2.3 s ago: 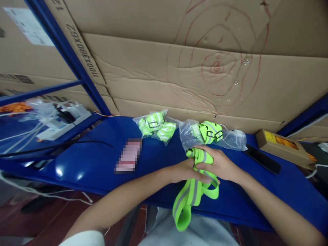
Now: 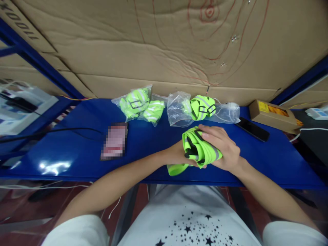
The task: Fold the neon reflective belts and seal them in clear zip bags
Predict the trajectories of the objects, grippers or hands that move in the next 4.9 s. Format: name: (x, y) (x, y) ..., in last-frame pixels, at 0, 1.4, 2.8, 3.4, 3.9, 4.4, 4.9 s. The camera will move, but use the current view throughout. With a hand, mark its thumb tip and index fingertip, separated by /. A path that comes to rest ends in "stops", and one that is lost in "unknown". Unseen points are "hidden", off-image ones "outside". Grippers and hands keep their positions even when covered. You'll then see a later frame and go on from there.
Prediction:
neon reflective belt: (199, 148) (194, 148) (208, 135) (212, 123) (200, 133) (195, 143) (195, 130)
right hand: (200, 156)/(202, 135) (185, 152)/(189, 127) (209, 126)/(202, 125) (212, 121)/(220, 107) (196, 140)/(198, 122) (194, 156)/(192, 134) (197, 141)/(194, 119)

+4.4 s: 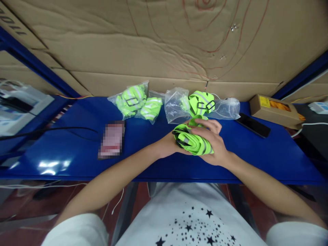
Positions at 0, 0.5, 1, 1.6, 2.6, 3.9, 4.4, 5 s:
neon reflective belt: (193, 140) (193, 127) (188, 123) (205, 151) (189, 130) (188, 132) (188, 128) (189, 129)
clear zip bag: (177, 105) (177, 105) (177, 105) (181, 106) (206, 93) (193, 110) (189, 108) (195, 104)
left hand: (197, 155)/(198, 131) (202, 143)/(201, 127) (199, 134)/(196, 122) (209, 164)/(211, 148) (197, 135)/(191, 122) (196, 137)/(187, 127) (196, 131)/(191, 119) (195, 133)/(195, 125)
right hand: (192, 154)/(189, 131) (195, 138)/(192, 116) (199, 128)/(187, 118) (188, 115)/(186, 116) (203, 123)/(195, 117) (196, 131)/(188, 128) (197, 130)/(197, 119) (204, 129)/(194, 127)

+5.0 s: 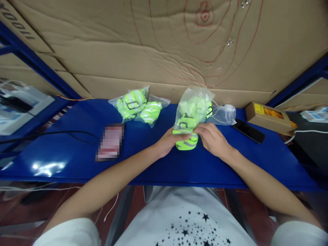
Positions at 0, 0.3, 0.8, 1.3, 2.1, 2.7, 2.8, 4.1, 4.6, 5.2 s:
neon reflective belt: (187, 133) (186, 133) (184, 127) (186, 125) (191, 126) (186, 125) (184, 123) (181, 124) (185, 125) (181, 126)
clear zip bag: (193, 110) (192, 112) (193, 108) (188, 104) (184, 102) (179, 111) (179, 110) (181, 124) (186, 126) (181, 126)
left hand: (193, 137)/(193, 129) (192, 133)/(193, 127) (190, 134)/(191, 126) (189, 127)/(191, 121) (189, 128)/(187, 118) (194, 130)/(191, 121) (192, 127)/(189, 119) (189, 127)/(192, 129) (195, 133)/(202, 144) (186, 124)/(186, 117)
right hand: (202, 134)/(191, 132) (204, 131)/(195, 129) (197, 137)/(192, 135) (184, 136)/(184, 125) (191, 134)/(190, 124) (187, 131)/(193, 124) (185, 128)/(194, 119) (185, 138)/(189, 119) (189, 131)/(195, 119) (195, 124)/(194, 121)

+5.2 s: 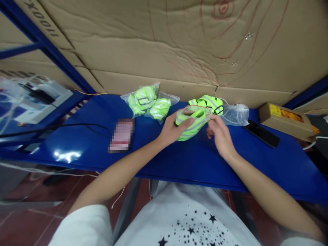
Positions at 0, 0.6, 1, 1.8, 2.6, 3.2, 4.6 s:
neon reflective belt: (191, 124) (189, 144) (190, 141) (180, 141) (180, 149) (181, 159) (185, 158)
clear zip bag: (192, 123) (189, 141) (190, 139) (181, 138) (183, 147) (185, 157) (188, 156)
left hand: (197, 121)/(196, 115) (200, 129)/(199, 129) (201, 127)/(199, 125) (192, 129)/(192, 128) (197, 137)/(200, 135) (204, 146)/(201, 148) (197, 130)/(196, 135)
right hand: (206, 122)/(205, 119) (208, 131)/(208, 136) (212, 126)/(211, 132) (205, 142)/(202, 140) (203, 145)/(198, 142) (204, 138)/(201, 132) (200, 141)/(201, 141)

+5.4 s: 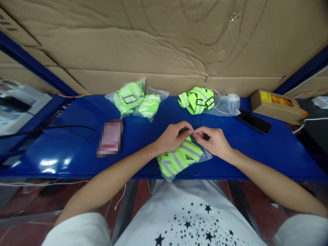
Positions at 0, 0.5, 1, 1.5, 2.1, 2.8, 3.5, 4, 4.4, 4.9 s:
neon reflective belt: (179, 156) (179, 156) (178, 155) (178, 151) (177, 144) (178, 146) (180, 151) (179, 152) (179, 148) (183, 147)
clear zip bag: (182, 154) (182, 154) (182, 153) (180, 149) (178, 141) (179, 143) (181, 148) (182, 150) (180, 145) (185, 145)
left hand: (193, 131)/(193, 133) (192, 127)/(192, 131) (190, 125)/(189, 130) (187, 121)/(187, 126) (177, 113)/(178, 116) (181, 118)/(183, 120) (186, 123)/(186, 124) (187, 127)/(189, 128) (181, 115)/(178, 122) (192, 128)/(190, 128)
right hand: (194, 136)/(194, 137) (193, 136)/(194, 137) (193, 136)/(197, 139) (193, 137)/(204, 143) (195, 133)/(207, 140) (195, 136)/(202, 140) (196, 136)/(198, 136) (197, 139)/(200, 141) (199, 134)/(201, 137) (203, 132)/(202, 130)

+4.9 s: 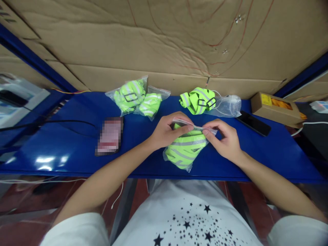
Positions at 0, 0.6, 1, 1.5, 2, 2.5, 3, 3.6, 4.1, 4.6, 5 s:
neon reflective belt: (185, 147) (186, 152) (186, 156) (186, 160) (184, 155) (191, 143) (172, 116) (164, 102) (161, 102) stops
clear zip bag: (187, 145) (187, 150) (186, 154) (186, 158) (185, 153) (192, 141) (172, 114) (164, 101) (161, 101) stops
neon reflective belt: (198, 100) (198, 100) (198, 100) (198, 100) (198, 100) (198, 100) (198, 100) (195, 99) (208, 113) (212, 140) (197, 130)
left hand: (195, 128)/(192, 128) (197, 130)/(193, 132) (198, 132)/(195, 134) (199, 136)/(197, 136) (190, 120)/(188, 133) (195, 141)/(194, 122) (181, 110)/(164, 94) (172, 122)/(181, 121) (190, 130)/(189, 104) (190, 127)/(188, 118) (189, 118)/(185, 107)
right hand: (204, 132)/(204, 130) (203, 135)/(205, 137) (201, 135)/(202, 137) (199, 138)/(201, 139) (196, 133)/(204, 136) (207, 119)/(212, 127) (229, 107)/(213, 118) (193, 109)/(198, 95) (216, 103)/(217, 95) (240, 164)/(231, 148) (211, 131)/(210, 108)

